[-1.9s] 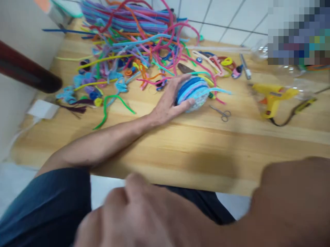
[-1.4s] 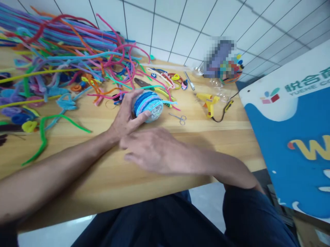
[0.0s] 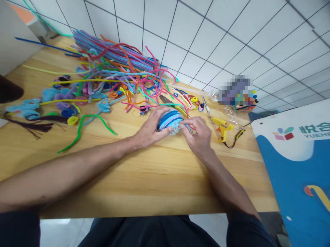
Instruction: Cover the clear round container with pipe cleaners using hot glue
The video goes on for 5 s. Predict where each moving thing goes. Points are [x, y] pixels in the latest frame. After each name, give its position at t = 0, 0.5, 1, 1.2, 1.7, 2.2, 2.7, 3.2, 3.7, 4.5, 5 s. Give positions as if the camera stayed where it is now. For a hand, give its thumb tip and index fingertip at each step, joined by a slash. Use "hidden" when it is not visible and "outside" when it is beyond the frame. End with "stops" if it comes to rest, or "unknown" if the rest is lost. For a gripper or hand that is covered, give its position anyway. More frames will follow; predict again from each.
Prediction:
right hand: [180, 123]/[179, 125] [181, 125]/[180, 129] stops

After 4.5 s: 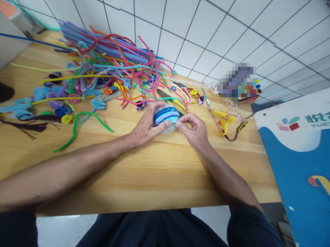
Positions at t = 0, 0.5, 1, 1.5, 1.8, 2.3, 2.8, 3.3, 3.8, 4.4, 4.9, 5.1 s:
left hand: [170, 124]/[166, 106] [170, 125]/[166, 106] [169, 126]/[166, 107] [170, 126]/[167, 107] [170, 126]/[167, 107] [169, 126]/[165, 107] [168, 127]/[167, 105] [167, 127]/[167, 106] [169, 123]/[164, 107] [165, 119]/[162, 107] [166, 121]/[166, 106] [166, 122]/[166, 106]
right hand: [177, 123]/[178, 124] [175, 122]/[179, 124] [176, 123]/[180, 125] [174, 123]/[179, 126] [171, 122]/[180, 127] [171, 122]/[176, 112] stops

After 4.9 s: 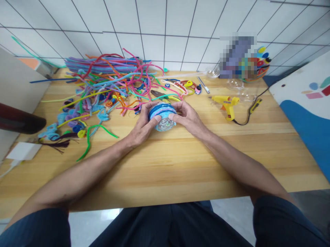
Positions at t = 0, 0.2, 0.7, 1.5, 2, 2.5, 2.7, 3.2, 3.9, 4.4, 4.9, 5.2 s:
right hand: [166, 116]/[170, 107] [167, 116]/[170, 106] [166, 117]/[170, 107] [164, 118]/[170, 108] [164, 119]/[169, 108] [165, 121]/[167, 107] [165, 120]/[166, 108] [165, 117]/[168, 108] [170, 114]/[171, 106] [169, 114]/[171, 106] [166, 116]/[170, 107] [171, 113]/[176, 111]

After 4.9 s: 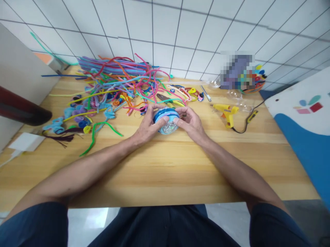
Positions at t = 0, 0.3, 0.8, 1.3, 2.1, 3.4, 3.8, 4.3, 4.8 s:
right hand: [172, 118]/[175, 110] [177, 115]/[180, 115] [175, 119]/[178, 120] [171, 119]/[181, 121] [175, 121]/[183, 123] [176, 120]/[182, 123] [181, 119]/[183, 125] [181, 121]/[184, 126] [179, 121]/[180, 124]

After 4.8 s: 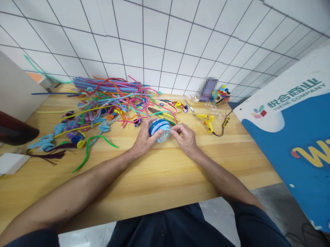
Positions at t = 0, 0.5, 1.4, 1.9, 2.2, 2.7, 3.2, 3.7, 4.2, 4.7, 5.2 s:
yellow hot glue gun: [207, 119] [207, 119] [207, 119] [207, 119] [207, 119] [207, 119] [200, 124] [193, 130] [191, 135] [192, 134] [191, 139]
left hand: [162, 131]/[156, 120] [161, 131]/[156, 120] [163, 134]/[158, 120] [163, 136]/[158, 120] [163, 135]/[158, 120] [163, 134]/[158, 120] [164, 135]/[158, 120] [164, 135]/[158, 119] [164, 135]/[159, 118] [166, 139]/[163, 120] [166, 139]/[162, 120]
right hand: [170, 130]/[171, 133] [169, 130]/[170, 132] [168, 132]/[171, 131] [169, 132]/[172, 135] [171, 131]/[173, 134] [215, 112]/[218, 115] unknown

